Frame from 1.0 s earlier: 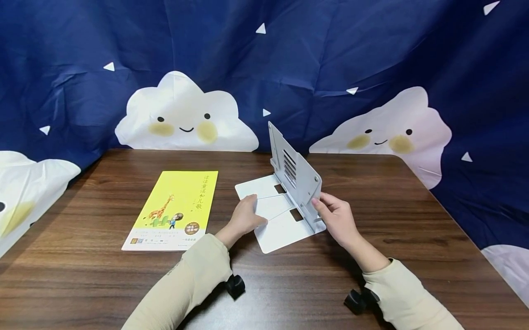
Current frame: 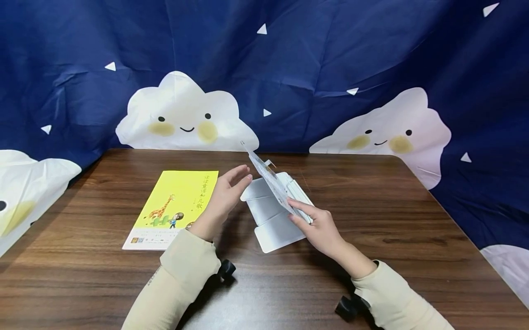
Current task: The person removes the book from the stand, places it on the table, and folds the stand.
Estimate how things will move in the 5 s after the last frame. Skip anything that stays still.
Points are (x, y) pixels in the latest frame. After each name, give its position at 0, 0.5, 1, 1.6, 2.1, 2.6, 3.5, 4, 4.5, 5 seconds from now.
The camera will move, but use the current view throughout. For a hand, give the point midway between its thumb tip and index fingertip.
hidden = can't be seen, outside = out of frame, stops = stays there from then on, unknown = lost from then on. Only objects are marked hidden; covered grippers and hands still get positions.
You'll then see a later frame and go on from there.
white folding book stand: (277, 197) (275, 197) (273, 202) (272, 209) stops
left hand: (256, 171) (253, 176) (245, 191) (236, 212) (233, 221) (233, 224) (234, 224) (235, 224) (235, 222) (235, 217)
right hand: (295, 210) (288, 218) (283, 227) (277, 237) (276, 243) (275, 244) (306, 210) (316, 212) (318, 216) (319, 219)

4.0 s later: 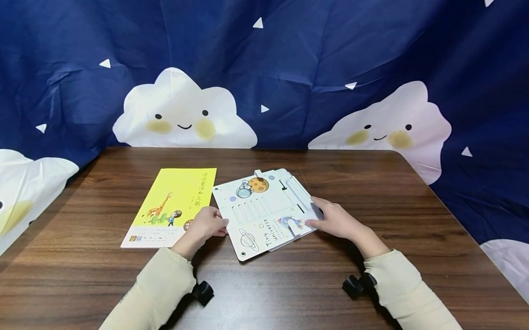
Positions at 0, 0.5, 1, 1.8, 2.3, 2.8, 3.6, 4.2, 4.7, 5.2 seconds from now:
left hand: (233, 222) (233, 220) (233, 214) (233, 205) (233, 201) stops
right hand: (314, 209) (316, 213) (317, 216) (317, 219) (317, 220) (317, 220) (315, 221) (311, 222) (309, 223) (304, 221)

